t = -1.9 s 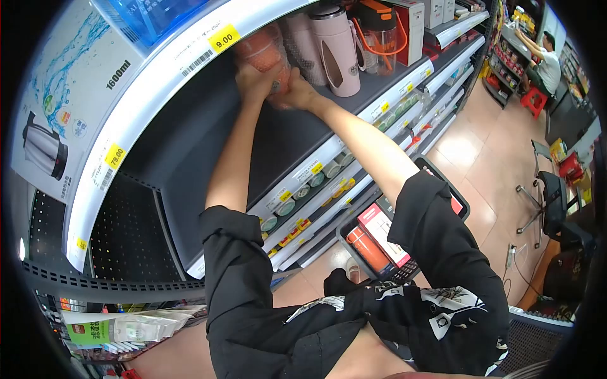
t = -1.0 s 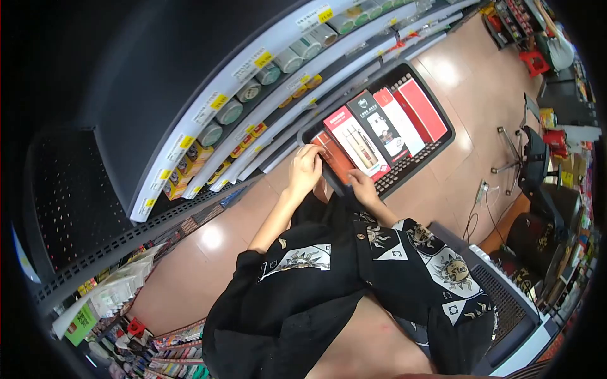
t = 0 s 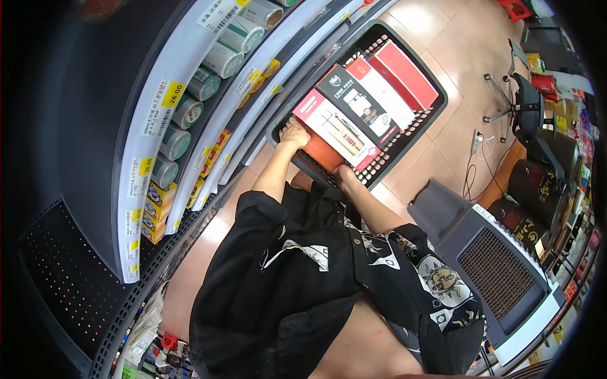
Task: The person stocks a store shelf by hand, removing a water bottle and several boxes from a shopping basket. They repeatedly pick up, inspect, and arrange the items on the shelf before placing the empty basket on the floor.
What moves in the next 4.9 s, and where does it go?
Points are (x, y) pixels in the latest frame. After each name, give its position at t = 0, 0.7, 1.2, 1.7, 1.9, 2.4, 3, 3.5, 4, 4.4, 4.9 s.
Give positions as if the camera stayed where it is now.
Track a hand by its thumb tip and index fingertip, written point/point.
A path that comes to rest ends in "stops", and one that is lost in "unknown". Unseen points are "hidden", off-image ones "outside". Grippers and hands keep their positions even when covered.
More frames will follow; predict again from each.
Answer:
orange thermos with white lid: (320, 149) (328, 163) (344, 166) (367, 150) (370, 153) (351, 215) hidden hidden hidden hidden hidden
left hand: (303, 131)/(291, 121) (307, 165)/(299, 148) (343, 224)/(351, 226) (383, 315)/(320, 327) (370, 262)/(295, 208) (373, 277)/(330, 235) unknown
right hand: (334, 172)/(332, 173) (345, 190)/(342, 181) (342, 197)/(375, 148) (350, 185)/(363, 139) (344, 199)/(352, 142) (327, 216)/(320, 162) unknown

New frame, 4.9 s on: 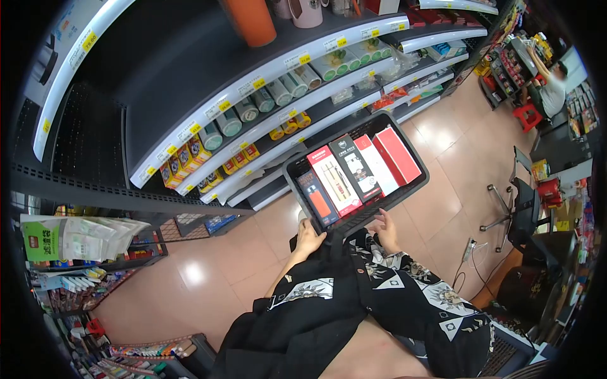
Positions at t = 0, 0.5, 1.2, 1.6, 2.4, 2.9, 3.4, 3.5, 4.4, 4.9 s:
red box with white edges: (396, 155) (396, 155) (396, 155) (396, 155) (396, 155) (396, 155) (396, 151) (394, 151) (394, 150) (390, 144)
left hand: (326, 232)/(309, 216) (334, 228)/(318, 209) (287, 176)/(274, 162) (338, 175)/(328, 163) (342, 189)/(333, 175) (309, 161)/(301, 149) (338, 203)/(321, 194) (342, 200)/(327, 193) (223, 65)/(211, 56) (212, 13)/(228, 15)
right hand: (377, 218)/(380, 208) (352, 230)/(349, 217) (352, 210)/(349, 203) (380, 183)/(379, 175) (368, 182)/(376, 165) (368, 187)/(376, 174) (393, 170)/(404, 154) (396, 164)/(408, 148) (392, 167)/(407, 148) (331, 49)/(347, 19)

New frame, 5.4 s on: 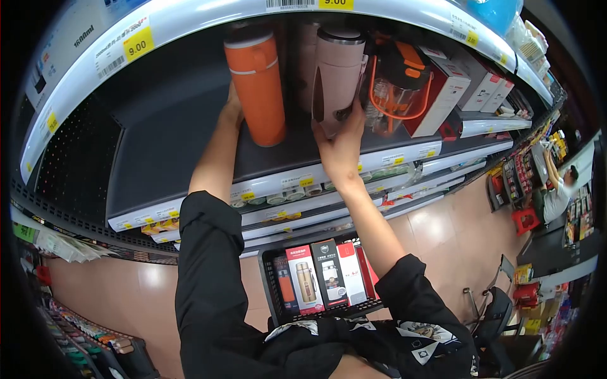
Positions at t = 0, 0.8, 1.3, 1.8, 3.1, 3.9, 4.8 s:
orange thermos with white lid: hidden hidden hidden hidden (283, 87) (286, 87) (292, 131)
right hand: (319, 124)/(356, 96) (319, 116)/(356, 87) (318, 116)/(354, 88) (317, 116)/(354, 87) (314, 116)/(354, 87) (319, 115)/(355, 89) (346, 168)/(381, 141)

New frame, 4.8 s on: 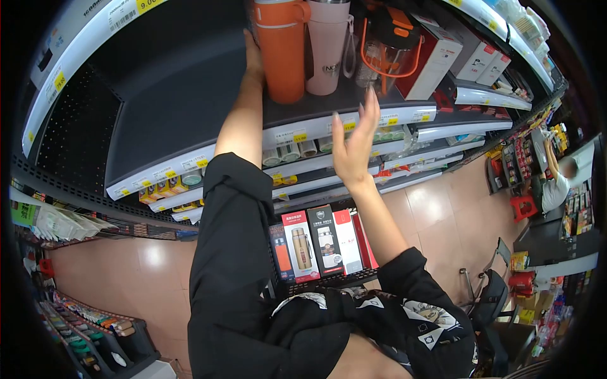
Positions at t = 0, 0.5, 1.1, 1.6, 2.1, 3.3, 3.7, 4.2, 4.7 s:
red box with white edges: (366, 243) (374, 236) (372, 233) (375, 242) (344, 241) (217, 32) (228, 28) (231, 26) (224, 28)
left hand: (243, 28)/(273, 25) (249, 49)/(249, 46) (358, 257)/(356, 251) (379, 252)/(348, 241) (351, 267)/(315, 234) (220, 45)/(200, 19) (227, 39)/(214, 23) (227, 38)/(220, 31) (212, 50)/(202, 47)
right hand: (338, 120)/(371, 94) (377, 244)/(391, 230) (365, 252)/(386, 233) (369, 257)/(395, 239) (332, 272)/(381, 244) (199, 60)/(236, 22) (212, 50)/(244, 21) (221, 42)/(248, 19) (211, 64)/(236, 31)

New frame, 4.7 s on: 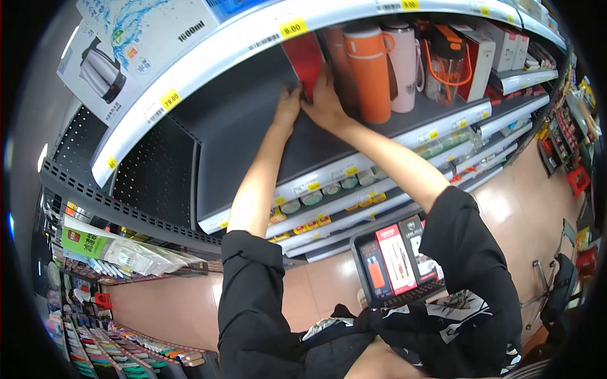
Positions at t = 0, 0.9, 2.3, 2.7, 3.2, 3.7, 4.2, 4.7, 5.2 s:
red box with white edges: hidden (448, 235) (461, 228) (454, 217) (302, 115) (308, 69) (307, 63) (311, 82) (311, 82)
left hand: (299, 83)/(282, 82) (450, 236)/(447, 229) (470, 234)/(447, 226) (448, 241)/(427, 208) (323, 135)/(285, 108) (313, 80)/(284, 63) (315, 70)/(298, 58) (318, 93)/(284, 83) (434, 248)/(434, 237)
right hand: (303, 96)/(321, 64) (448, 250)/(459, 231) (459, 251)/(483, 228) (414, 248)/(434, 206) (309, 143)/(342, 99) (300, 100)/(331, 66) (303, 91)/(335, 61) (331, 145)/(353, 106) (450, 243)/(460, 229)

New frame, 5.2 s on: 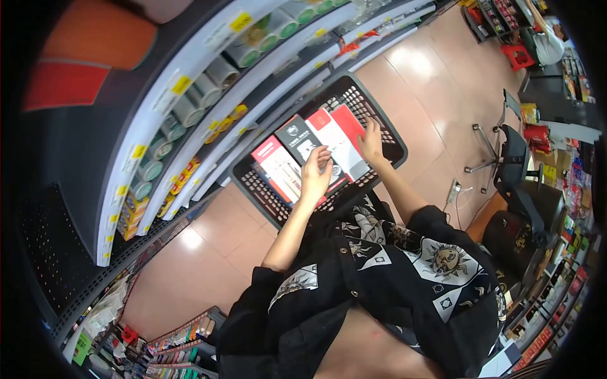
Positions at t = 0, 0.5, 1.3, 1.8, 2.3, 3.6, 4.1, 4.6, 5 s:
red box with white edges: (351, 128) (347, 128) (356, 131) (332, 113) (142, 95) (74, 43) (89, 62) (81, 89) (78, 109)
left hand: (329, 160)/(324, 146) (355, 132)/(351, 121) (346, 145)/(334, 135) (358, 168)/(308, 129) (121, 226)/(58, 227) unknown
right hand: (357, 136)/(366, 117) (349, 139)/(355, 116) (356, 146)/(373, 118) (337, 174)/(381, 125) (133, 211)/(94, 158) unknown

